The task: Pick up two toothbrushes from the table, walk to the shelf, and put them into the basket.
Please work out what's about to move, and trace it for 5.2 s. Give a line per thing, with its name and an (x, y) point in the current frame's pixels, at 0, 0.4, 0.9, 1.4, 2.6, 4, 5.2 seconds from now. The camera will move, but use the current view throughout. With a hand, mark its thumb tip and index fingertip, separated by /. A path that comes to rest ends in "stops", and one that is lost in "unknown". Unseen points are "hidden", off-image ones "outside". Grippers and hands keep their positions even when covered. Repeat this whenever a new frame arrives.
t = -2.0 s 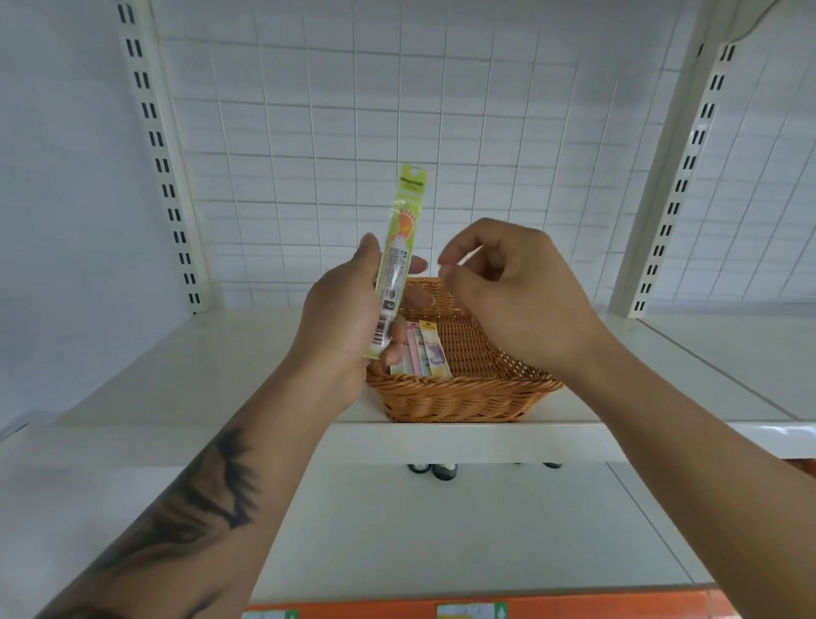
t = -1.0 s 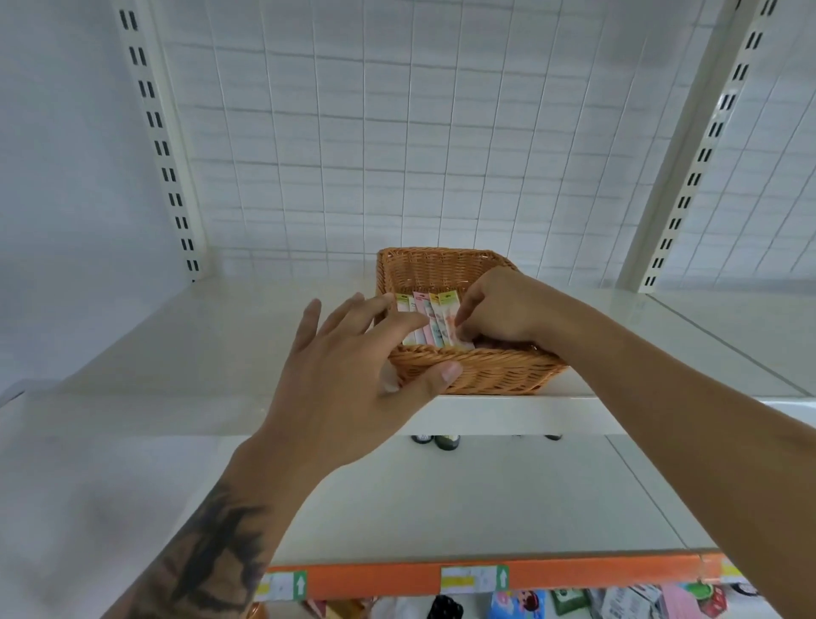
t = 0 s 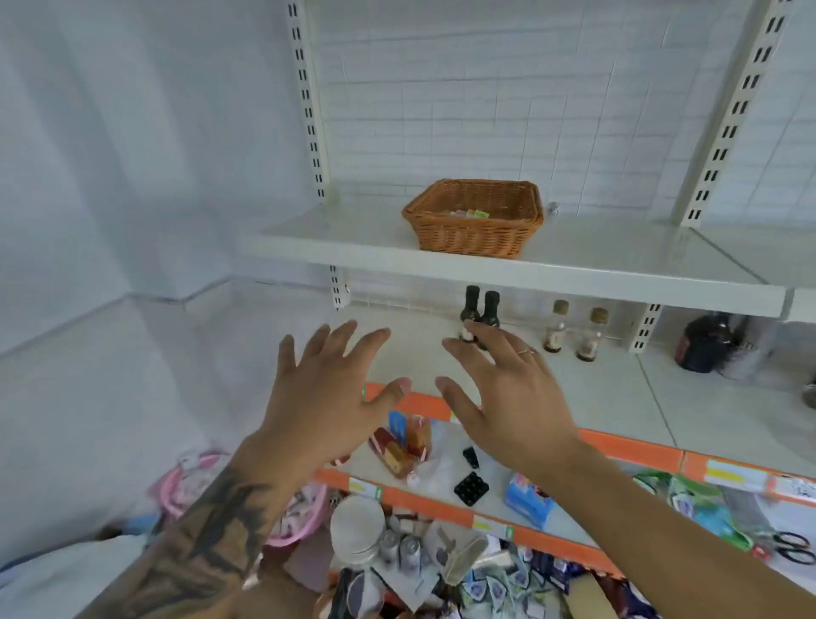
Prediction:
left hand: (407, 378)/(386, 323) (219, 605)/(196, 526) unknown
right hand: (447, 382)/(451, 352) (271, 576)/(283, 514) outside unknown

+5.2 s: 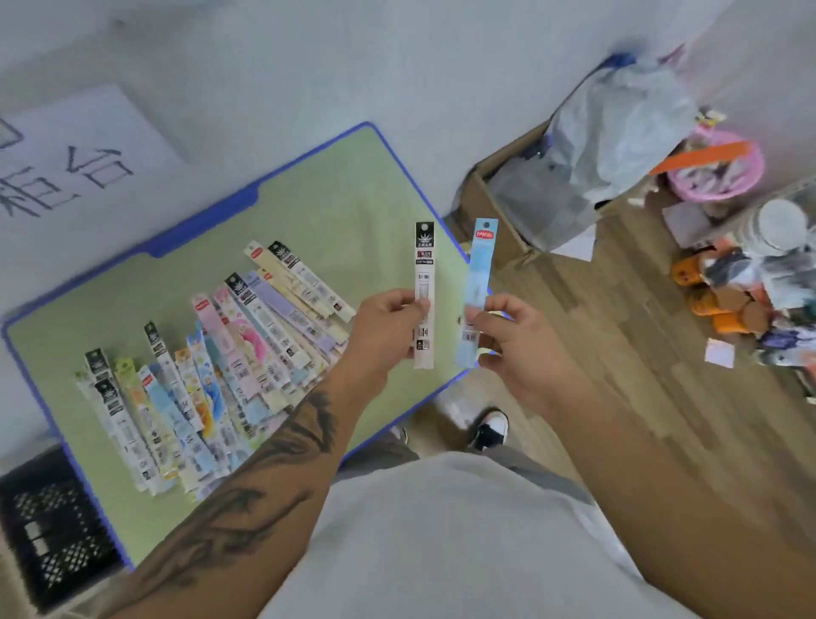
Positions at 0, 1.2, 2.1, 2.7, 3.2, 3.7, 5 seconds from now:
black and white toothbrush pack: (423, 295) outside outside outside outside hidden hidden
light blue toothbrush pack: (477, 292) outside outside outside hidden hidden outside
left hand: (423, 303)/(433, 303) outside outside outside unknown
right hand: (464, 312)/(476, 313) outside outside outside unknown

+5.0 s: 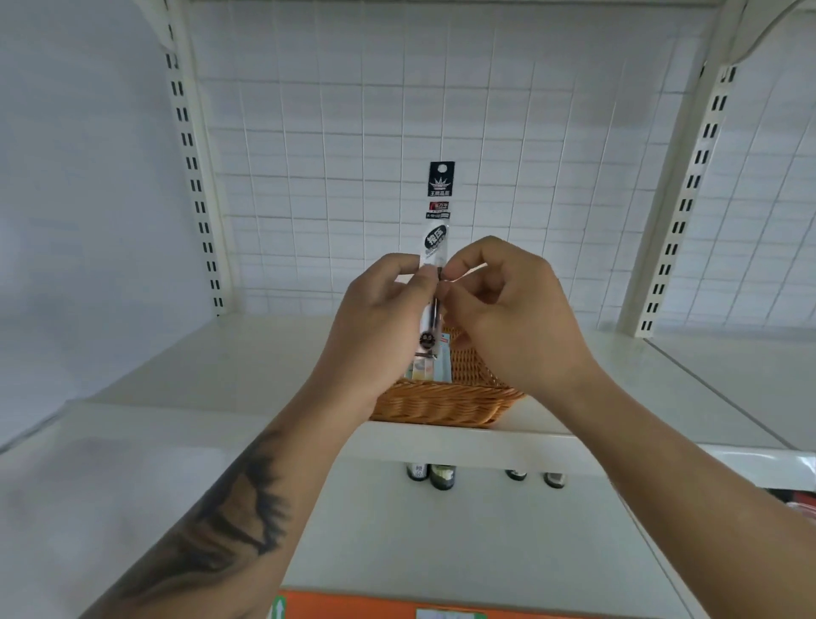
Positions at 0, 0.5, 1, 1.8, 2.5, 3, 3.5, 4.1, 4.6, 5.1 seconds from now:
black and white toothbrush pack: (435, 259) (446, 358) hidden hidden hidden hidden hidden hidden hidden hidden
left hand: (423, 265)/(436, 267) (407, 365)/(409, 363) (403, 383)/(401, 353) outside unknown
right hand: (448, 289)/(447, 285) (454, 346)/(459, 351) (444, 332)/(447, 348) outside unknown

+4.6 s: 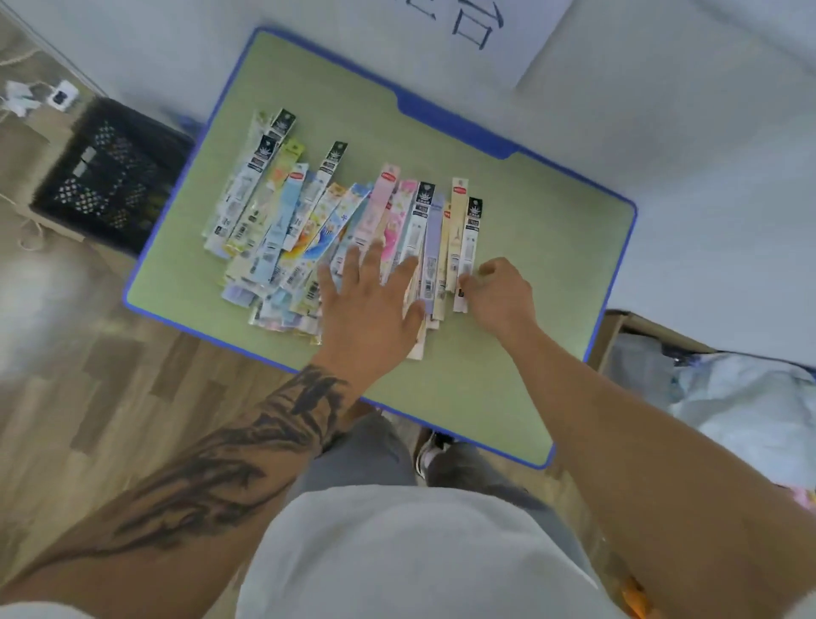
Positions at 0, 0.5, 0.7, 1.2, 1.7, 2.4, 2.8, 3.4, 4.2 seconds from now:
black and white toothbrush pack: (468, 253) (474, 248) (458, 265) (411, 273) (447, 260) (572, 518) outside outside outside
pale yellow toothbrush pack: (455, 235) (455, 235) (455, 235) (453, 235) (490, 245) (580, 597) outside outside outside
left hand: (418, 299)/(405, 253) (441, 277)/(433, 261) (453, 263)/(454, 269) (405, 280)/(406, 276) (450, 279)/(446, 262) (551, 527)/(562, 534) outside outside outside
right hand: (466, 271)/(480, 272) (464, 271)/(470, 282) (448, 291)/(461, 299) (454, 244)/(457, 256) (485, 261)/(495, 268) (555, 585)/(555, 603) outside outside outside

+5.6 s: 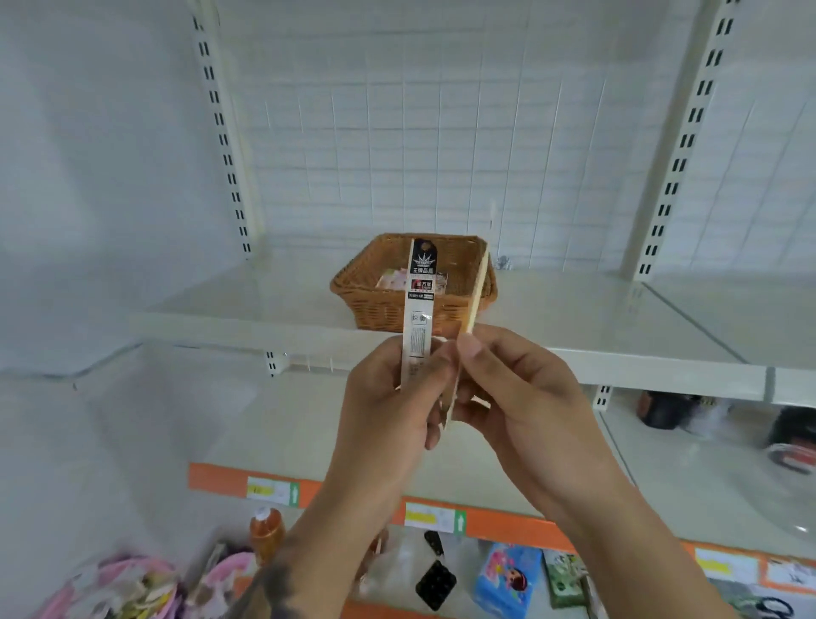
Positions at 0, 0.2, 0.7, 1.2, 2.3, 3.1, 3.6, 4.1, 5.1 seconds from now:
black and white toothbrush pack: (418, 319) (389, 253) (364, 194) (360, 199) (449, 258) hidden hidden hidden hidden
pale yellow toothbrush pack: (468, 329) (424, 243) (416, 233) (428, 280) (428, 280) hidden hidden hidden hidden
left hand: (458, 346)/(454, 362) (418, 283)/(417, 311) (377, 197)/(390, 219) (370, 197)/(385, 217) (407, 288)/(395, 250) (402, 340)/(388, 273) outside unknown
right hand: (466, 339)/(438, 350) (425, 275)/(405, 292) (431, 245)/(442, 218) (442, 260)/(440, 260) (455, 266)/(445, 263) (434, 326)/(452, 284) outside unknown

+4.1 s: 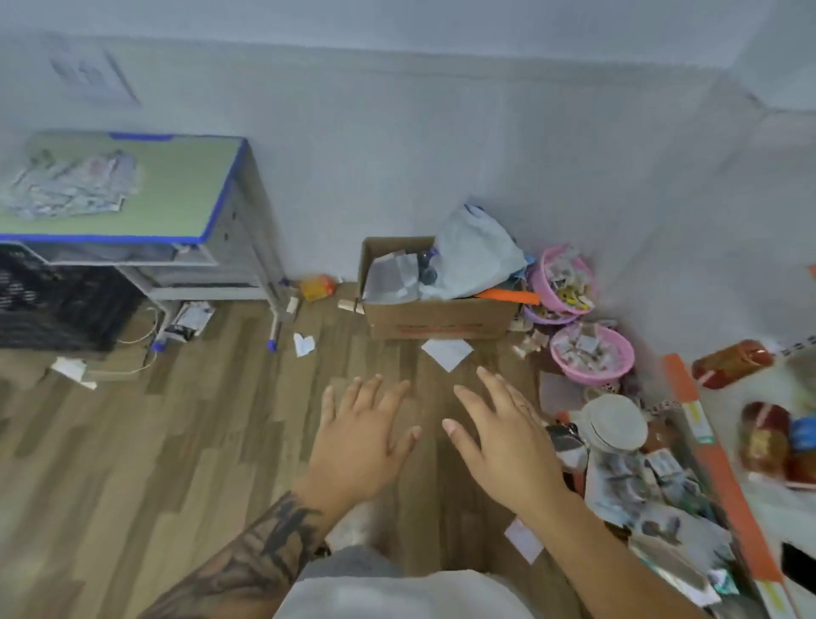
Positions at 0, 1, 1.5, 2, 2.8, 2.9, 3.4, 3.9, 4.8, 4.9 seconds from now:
pale yellow toothbrush pack: hidden (138, 179) (138, 179) (138, 179) (144, 178) (136, 172) (83, 160) (96, 172) (158, 224) (168, 250)
lavender toothbrush pack: hidden (127, 177) (127, 177) (127, 177) (127, 177) (127, 177) (127, 177) (137, 183) (179, 231) (186, 258)
left hand: (419, 423)/(405, 378) (74, 296)/(59, 280) (78, 224)/(64, 217) (66, 185)/(63, 175) (84, 172)/(92, 167) (84, 165)/(93, 165) (74, 151)/(74, 154) (88, 169)/(72, 166) (142, 218)/(138, 223) (152, 244)/(148, 250)
right hand: (451, 420)/(459, 387) (110, 287)/(128, 276) (115, 219)/(131, 217) (110, 196)/(127, 190) (131, 188)/(128, 186) (124, 179)/(119, 176) (104, 160)/(102, 167) (140, 182)/(136, 185) (161, 232)/(158, 232) (168, 257)/(165, 258)

